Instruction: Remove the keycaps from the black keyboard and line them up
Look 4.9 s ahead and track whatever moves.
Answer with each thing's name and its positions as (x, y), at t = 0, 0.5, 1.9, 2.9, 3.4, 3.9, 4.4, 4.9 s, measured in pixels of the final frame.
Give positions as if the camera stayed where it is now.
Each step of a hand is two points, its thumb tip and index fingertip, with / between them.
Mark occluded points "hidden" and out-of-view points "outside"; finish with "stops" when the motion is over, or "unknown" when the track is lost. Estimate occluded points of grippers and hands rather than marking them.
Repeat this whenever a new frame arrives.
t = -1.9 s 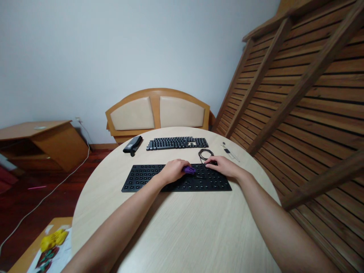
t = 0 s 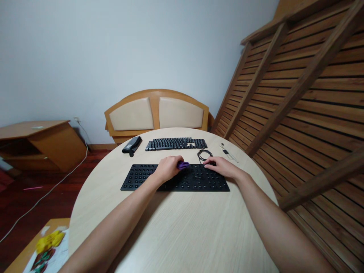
purple cleaning cloth: (183, 165) (181, 166) (208, 172) (180, 171) (151, 170) (127, 169) (125, 170) (129, 170)
left hand: (180, 167)/(182, 164) (181, 168)/(180, 166) (203, 170)/(208, 167) (174, 170)/(181, 170) (146, 171)/(153, 169) (126, 172)/(131, 171) (125, 175)/(127, 172) (127, 176)/(130, 173)

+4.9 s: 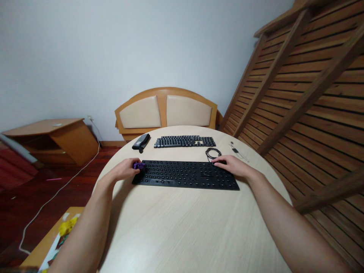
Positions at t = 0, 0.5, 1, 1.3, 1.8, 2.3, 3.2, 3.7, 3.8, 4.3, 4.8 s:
purple cleaning cloth: (139, 165) (150, 167) (166, 170) (177, 171) (186, 179) (184, 173) (189, 192) (203, 194) (208, 194) (227, 198) (210, 195)
left hand: (137, 171)/(140, 169) (146, 172)/(151, 169) (161, 173)/(166, 168) (171, 173)/(176, 169) (180, 177)/(186, 175) (179, 174)/(184, 171) (186, 190)/(192, 189) (198, 189)/(203, 190) (204, 190)/(207, 190) (225, 192)/(223, 192) (206, 191)/(207, 191)

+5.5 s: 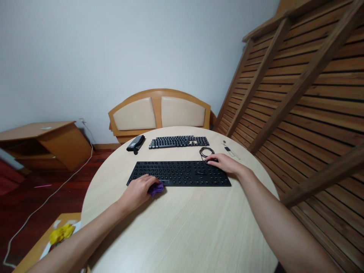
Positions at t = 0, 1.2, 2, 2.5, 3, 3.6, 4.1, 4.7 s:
purple cleaning cloth: (156, 188) (190, 166) (201, 169) (195, 166) (213, 171) (197, 171) (175, 170) (144, 171)
left hand: (149, 188)/(158, 185) (183, 165)/(192, 163) (194, 167)/(202, 164) (188, 167)/(195, 164) (205, 170)/(211, 166) (191, 169)/(197, 169) (170, 169)/(176, 169) (141, 170)/(148, 169)

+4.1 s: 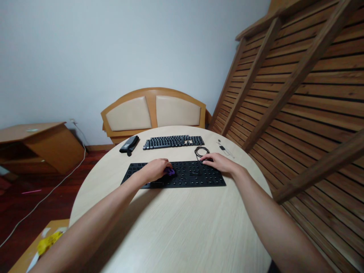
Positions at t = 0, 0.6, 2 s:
purple cleaning cloth: (170, 171) (138, 173) (176, 164)
left hand: (165, 171)/(171, 170) (134, 172)/(142, 171) (172, 164)/(178, 162)

